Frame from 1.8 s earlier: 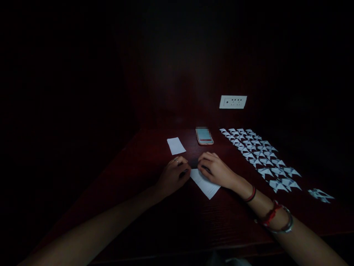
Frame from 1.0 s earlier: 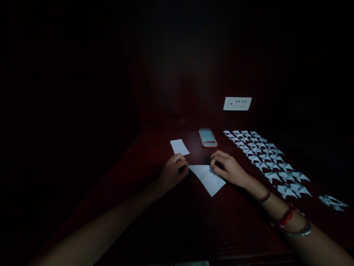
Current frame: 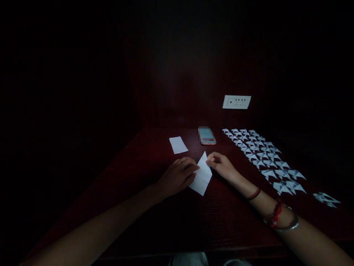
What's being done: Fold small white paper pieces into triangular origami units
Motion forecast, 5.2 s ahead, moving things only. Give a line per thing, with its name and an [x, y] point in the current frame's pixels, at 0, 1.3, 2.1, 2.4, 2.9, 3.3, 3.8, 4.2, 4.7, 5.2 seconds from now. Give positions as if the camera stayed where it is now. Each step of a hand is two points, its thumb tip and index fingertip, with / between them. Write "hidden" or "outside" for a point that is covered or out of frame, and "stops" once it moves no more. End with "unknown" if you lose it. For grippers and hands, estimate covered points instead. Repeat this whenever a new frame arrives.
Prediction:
white folded paper: [201, 177] [197, 181] stops
left hand: [195, 175]/[202, 169] [186, 179]/[202, 172] [186, 179]/[201, 174] [191, 179]/[201, 175] stops
right hand: [208, 162]/[208, 163] [209, 174]/[201, 177] [210, 174]/[203, 178] [211, 174]/[204, 179] [211, 174]/[206, 179] [208, 174]/[203, 175] [208, 175]/[204, 177] [210, 175]/[205, 176] [209, 176]/[202, 175] [211, 175]/[208, 179]

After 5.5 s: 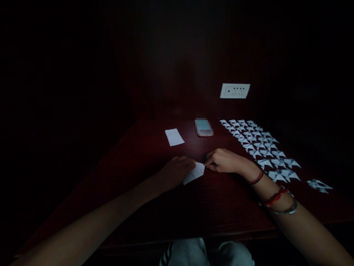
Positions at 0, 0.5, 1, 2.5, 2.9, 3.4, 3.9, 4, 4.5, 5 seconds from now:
white folded paper: [195, 173] [195, 174] [195, 177] [187, 173] [194, 156] [200, 165] [200, 166] [198, 163] [201, 165] [202, 165]
left hand: [189, 172]/[199, 168] [191, 172]/[199, 167] [193, 172]/[198, 169] [185, 161]/[187, 163] [185, 162]/[188, 150] [189, 172]/[193, 166] [196, 176]/[201, 166] [200, 184]/[206, 174] [196, 186]/[204, 174] [196, 186]/[204, 175]
right hand: [211, 166]/[209, 171] [202, 164]/[196, 157] [201, 166]/[200, 164] [201, 161]/[197, 158] [205, 153]/[207, 156] [206, 162]/[202, 152] [203, 166]/[202, 160] [202, 166]/[201, 158] [205, 156]/[204, 149] [204, 159]/[201, 154]

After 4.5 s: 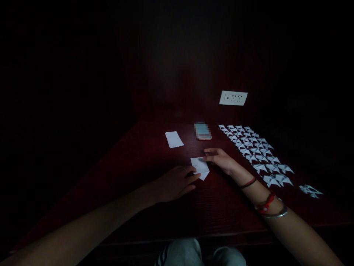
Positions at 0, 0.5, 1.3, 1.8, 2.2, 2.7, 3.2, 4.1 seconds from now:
left hand: [195, 187]/[203, 176] [194, 187]/[202, 177] [190, 184]/[194, 175] [190, 186]/[197, 181] [189, 185]/[197, 180] [188, 184]/[194, 178] [189, 184]/[194, 179] [191, 182]/[199, 171]
right hand: [204, 159]/[203, 152] [203, 162]/[200, 157] [204, 175]/[197, 172] [203, 178]/[194, 171] [203, 177]/[196, 174] [208, 176]/[201, 175] [208, 175]/[200, 178] [208, 172]/[201, 174]

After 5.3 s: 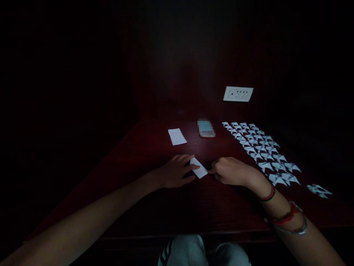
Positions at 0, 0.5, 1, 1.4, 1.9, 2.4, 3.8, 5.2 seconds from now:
white folded paper: [199, 168] [199, 169] [197, 172] [193, 163] [195, 159] [193, 158] [197, 164] [196, 163]
left hand: [193, 179]/[200, 167] [193, 170]/[198, 163] [192, 168]/[191, 166] [191, 160]/[193, 161] [188, 158]/[190, 160] [185, 156]/[188, 159] [189, 162]/[190, 163] [187, 157]/[189, 158]
right hand: [218, 174]/[214, 177] [204, 167]/[202, 164] [203, 167]/[201, 168] [201, 160]/[199, 161] [205, 159]/[205, 160] [201, 157]/[198, 156] [199, 162]/[197, 154] [198, 159]/[199, 161]

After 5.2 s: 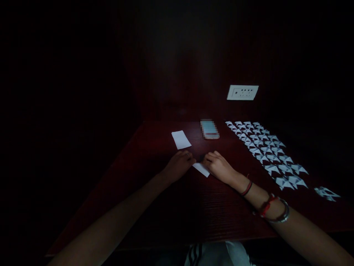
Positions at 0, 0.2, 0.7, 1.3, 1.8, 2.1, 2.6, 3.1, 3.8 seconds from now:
white folded paper: [202, 169] [202, 170] [201, 169] [200, 170] [201, 172] [202, 172] [203, 173] [197, 163] [199, 164]
left hand: [193, 164]/[195, 164] [193, 165]/[195, 165] [186, 168]/[195, 166] [183, 170]/[193, 166] [185, 170]/[193, 166] [188, 169]/[194, 168] [192, 167]/[193, 168] [192, 161]/[193, 162] [190, 162]/[193, 163]
right hand: [204, 165]/[205, 167] [205, 166]/[206, 168] [205, 166]/[201, 166] [203, 167]/[201, 168] [211, 171]/[204, 170] [208, 164]/[203, 165] [202, 169]/[202, 167] [200, 162]/[199, 163] [204, 162]/[201, 160]

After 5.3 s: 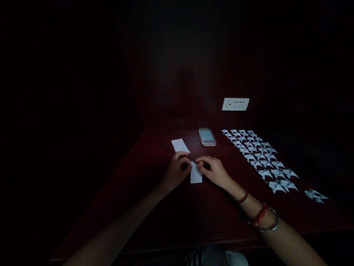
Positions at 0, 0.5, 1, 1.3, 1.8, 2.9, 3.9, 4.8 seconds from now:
white folded paper: [196, 174] [198, 179] [196, 182] [197, 182] [194, 184] [197, 179] [195, 175] [190, 166]
right hand: [199, 166]/[195, 163] [200, 166]/[198, 168] [198, 167]/[198, 170] [199, 165]/[200, 169] [198, 167]/[199, 171] [200, 166]/[203, 171] [200, 166]/[205, 172] [205, 164]/[208, 169]

